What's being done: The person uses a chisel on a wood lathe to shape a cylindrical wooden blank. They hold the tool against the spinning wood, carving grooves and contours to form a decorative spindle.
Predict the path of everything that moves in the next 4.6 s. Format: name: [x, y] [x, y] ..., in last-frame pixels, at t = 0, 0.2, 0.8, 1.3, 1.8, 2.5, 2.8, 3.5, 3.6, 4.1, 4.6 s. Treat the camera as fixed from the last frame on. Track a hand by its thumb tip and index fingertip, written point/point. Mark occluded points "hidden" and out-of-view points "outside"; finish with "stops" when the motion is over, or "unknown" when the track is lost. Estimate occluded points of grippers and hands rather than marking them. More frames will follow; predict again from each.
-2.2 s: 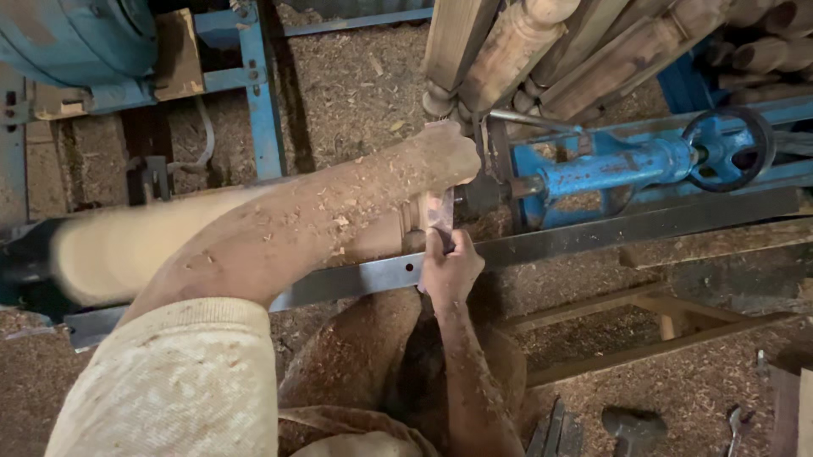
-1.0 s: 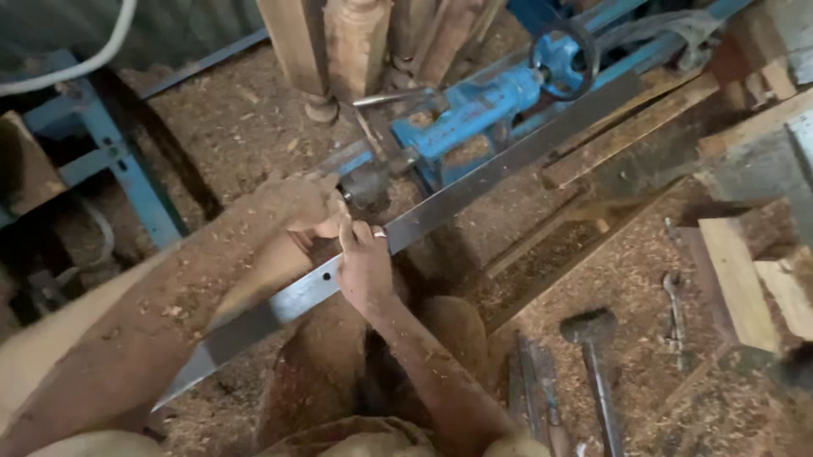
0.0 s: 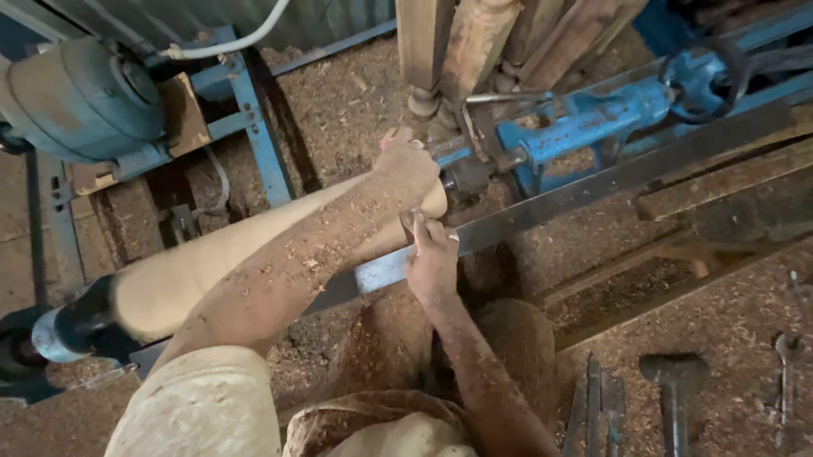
reddish sandpaper strip: [409, 221] [437, 208] [427, 207] [419, 213] [413, 230] [403, 226] [402, 228] [407, 225] [406, 226] [406, 231] [407, 234]
left hand: [419, 185]/[418, 180] [432, 195]/[420, 183] [427, 185]/[420, 185] [418, 195]/[410, 194] [409, 205]/[399, 205] [399, 209]/[416, 185] [404, 200]/[412, 187] [385, 209]/[393, 195] [383, 207]/[387, 196] [392, 200]/[389, 194] [399, 216]/[399, 206]
right hand: [415, 248]/[417, 214] [434, 222]/[435, 211] [427, 217]/[436, 228] [411, 220]/[420, 228] [406, 234]/[417, 247] [404, 263]/[410, 228] [400, 272]/[407, 233] [402, 238]/[402, 240] [401, 238]/[403, 241] [400, 239]/[406, 250] [397, 240]/[404, 243]

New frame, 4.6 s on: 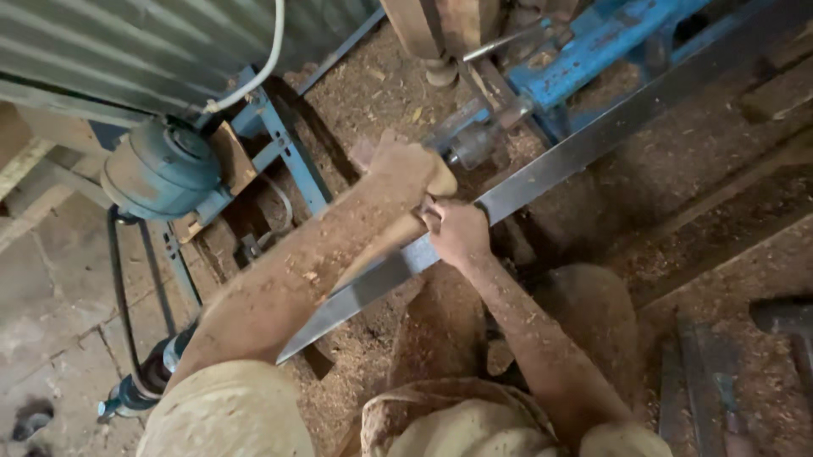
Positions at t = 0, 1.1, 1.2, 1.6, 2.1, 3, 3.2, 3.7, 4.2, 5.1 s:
reddish sandpaper strip: [426, 207] outside outside outside outside outside stops
long pointed steel turning chisel: [699, 387] [699, 387] [699, 387] outside outside outside [625, 441] outside [393, 396] [389, 397]
narrow steel chisel: [669, 396] [669, 396] [687, 397] [773, 402] [569, 424] [620, 450] stops
wide chisel with wooden handle: [728, 394] [728, 394] [728, 394] [679, 438] outside [679, 449] stops
left hand: [418, 193]/[418, 184] [472, 324]/[481, 281] [446, 381]/[455, 335] [333, 417]/[321, 389] outside/[473, 435] outside/[403, 446] outside outside [415, 389]/[420, 357] [406, 314]/[413, 291]
right hand: [424, 216]/[433, 216] [691, 309]/[718, 301] [741, 397]/[773, 389] [782, 434]/outside [592, 442]/[624, 437] [654, 409]/[678, 401] [621, 401]/[634, 394] outside [463, 398]/[463, 386] [451, 389]/[450, 354]

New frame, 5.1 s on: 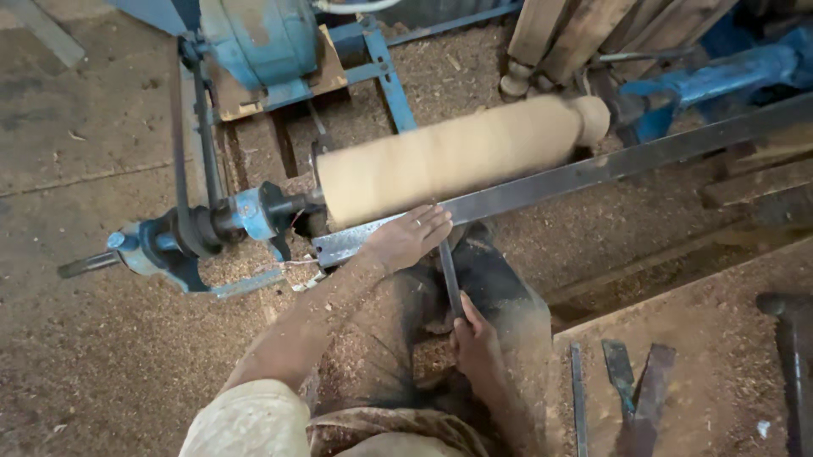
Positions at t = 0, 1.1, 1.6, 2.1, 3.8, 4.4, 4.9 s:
long pointed steel turning chisel: [451, 282] [440, 288] [436, 292] [432, 294] [412, 290] [415, 290] [394, 300]
left hand: [429, 244]/[447, 223] [419, 240]/[447, 228] [419, 241]/[444, 229] [413, 241]/[435, 224] [399, 234]/[414, 213] [380, 250]/[402, 226] [376, 251]/[401, 229]
right hand: [456, 322]/[456, 294] [449, 325]/[447, 293] [447, 324]/[447, 295] [443, 324]/[442, 295] [444, 325]/[443, 293] [445, 319]/[433, 286] [407, 332]/[414, 305]

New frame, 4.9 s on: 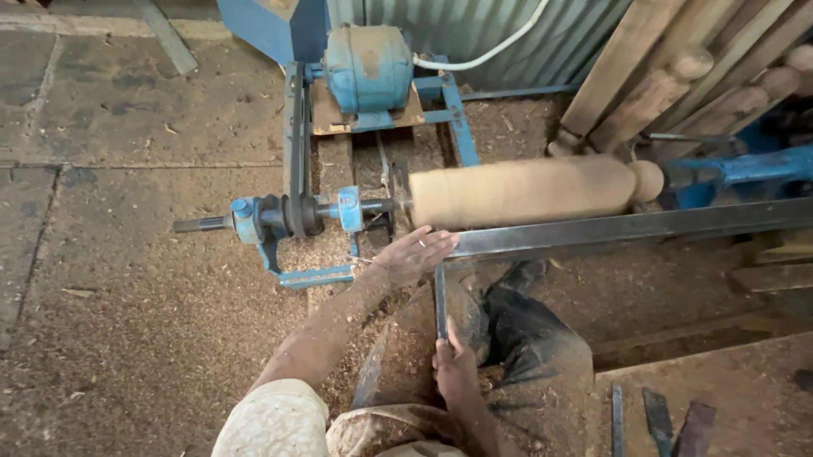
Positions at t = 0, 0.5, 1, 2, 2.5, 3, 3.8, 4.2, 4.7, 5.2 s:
long pointed steel turning chisel: [441, 302] [457, 295] [436, 303] [450, 306] [456, 301] [464, 296] [445, 297] [460, 300] [456, 297] [445, 304]
left hand: [426, 258]/[455, 241] [427, 260]/[445, 238] [431, 269]/[441, 236] [438, 266]/[462, 248] [440, 268]/[457, 247] [430, 256]/[442, 236] [441, 253]/[454, 233] [432, 261]/[447, 241] [435, 263]/[446, 243] [434, 269]/[455, 250]
right hand: [440, 340]/[448, 318] [477, 332]/[468, 304] [437, 338]/[443, 311] [450, 336]/[453, 315] [457, 336]/[459, 308] [478, 318]/[472, 295] [450, 318]/[439, 331] [466, 327]/[464, 298] [465, 327]/[463, 301] [438, 336]/[446, 316]

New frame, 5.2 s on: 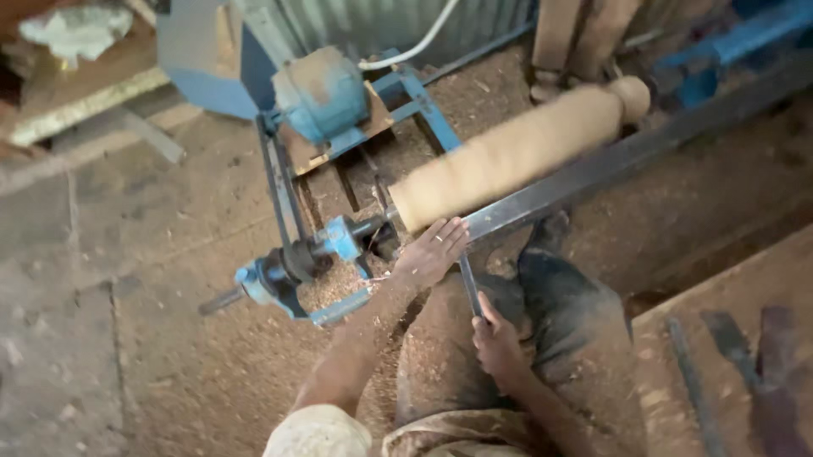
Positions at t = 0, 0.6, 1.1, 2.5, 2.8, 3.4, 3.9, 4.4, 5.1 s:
long pointed steel turning chisel: [471, 287] [480, 277] [474, 287] [476, 279] [484, 280] [493, 275] [494, 273] [487, 277] [495, 270]
left hand: [449, 257]/[463, 231] [448, 256]/[458, 229] [449, 255]/[461, 227] [454, 249]/[468, 224] [461, 247]/[472, 224] [462, 248]/[471, 223] [463, 247]/[469, 222] [468, 242]/[483, 219] [467, 249]/[473, 222]
right hand: [475, 320]/[479, 297] [497, 314]/[490, 287] [481, 318]/[480, 293] [478, 314]/[483, 289] [490, 316]/[492, 290] [507, 302]/[504, 277] [509, 302]/[502, 276] [491, 313]/[495, 287] [512, 302]/[506, 278]

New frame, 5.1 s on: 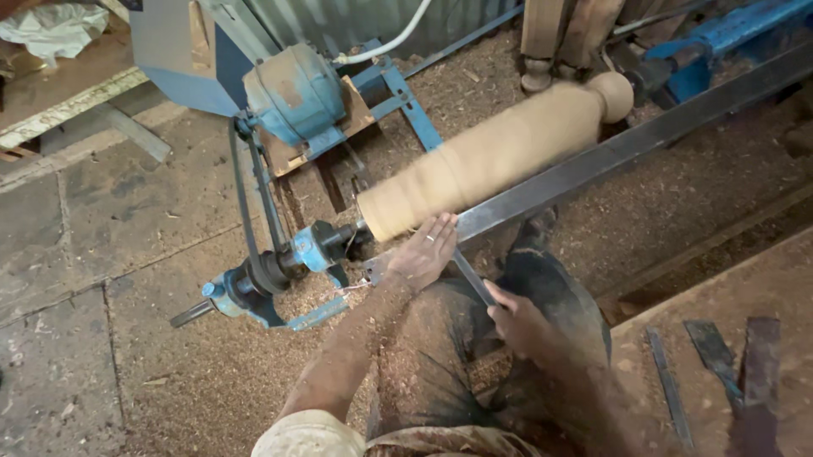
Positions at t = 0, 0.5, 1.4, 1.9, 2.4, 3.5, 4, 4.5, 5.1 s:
long pointed steel turning chisel: [474, 278] [471, 283] [480, 279] [490, 269] [480, 281] [493, 268] [478, 276] [484, 275] [490, 271]
left hand: [445, 255]/[451, 228] [445, 254]/[454, 225] [454, 250]/[464, 223] [454, 248]/[462, 222] [456, 250]/[476, 224] [462, 249]/[474, 221] [462, 248]/[480, 223] [464, 248]/[475, 221] [464, 245]/[476, 217]
right hand: [490, 312]/[485, 286] [480, 315]/[478, 289] [491, 312]/[488, 285] [510, 297]/[499, 272] [483, 317]/[483, 291] [508, 295]/[501, 268] [479, 312]/[486, 285] [486, 306]/[488, 280] [500, 304]/[495, 278]

